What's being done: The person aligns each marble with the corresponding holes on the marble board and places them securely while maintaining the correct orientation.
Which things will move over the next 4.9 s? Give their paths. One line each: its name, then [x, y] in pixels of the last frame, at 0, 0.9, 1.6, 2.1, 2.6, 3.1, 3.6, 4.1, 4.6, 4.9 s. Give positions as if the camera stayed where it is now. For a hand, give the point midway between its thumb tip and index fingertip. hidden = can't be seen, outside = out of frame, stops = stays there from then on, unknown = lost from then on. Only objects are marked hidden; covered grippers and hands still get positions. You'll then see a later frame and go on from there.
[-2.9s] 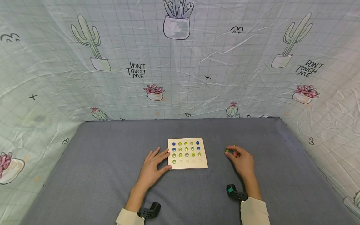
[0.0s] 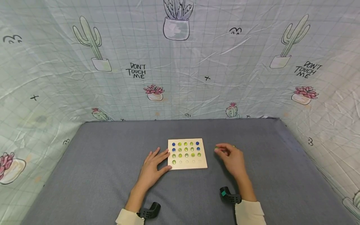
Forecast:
green glass marble: [216, 149] [207, 151] [203, 150] [196, 153] [187, 159] [181, 161] stops
right hand: [215, 148] [205, 151] [202, 152] [194, 155] [184, 161] [178, 162] stops

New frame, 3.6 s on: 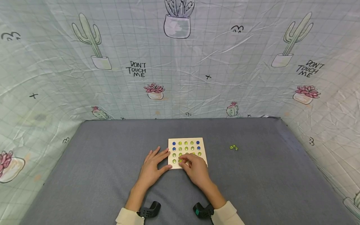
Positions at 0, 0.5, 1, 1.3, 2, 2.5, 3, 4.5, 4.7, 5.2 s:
right hand: [178, 162] [178, 161] [178, 161] [179, 161] [179, 161] [180, 159] [196, 149] [235, 148] stops

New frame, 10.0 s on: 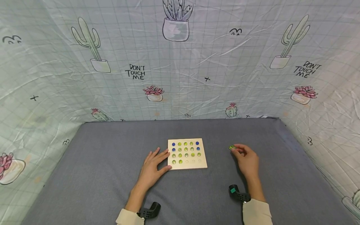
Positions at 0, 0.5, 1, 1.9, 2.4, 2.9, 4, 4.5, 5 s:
green glass marble: [233, 148] [227, 147] [219, 149] [208, 153] [201, 156] [197, 157] [188, 162] stops
right hand: [233, 148] [226, 147] [218, 148] [207, 153] [199, 157] [195, 159] [186, 163] stops

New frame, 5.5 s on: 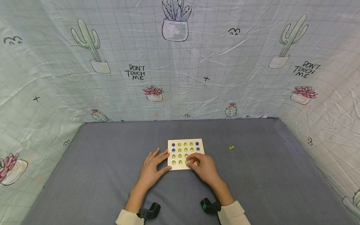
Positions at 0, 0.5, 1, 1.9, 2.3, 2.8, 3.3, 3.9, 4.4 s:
right hand: [186, 163] [187, 161] [196, 155] [211, 150] [216, 149] [223, 148] [229, 149] stops

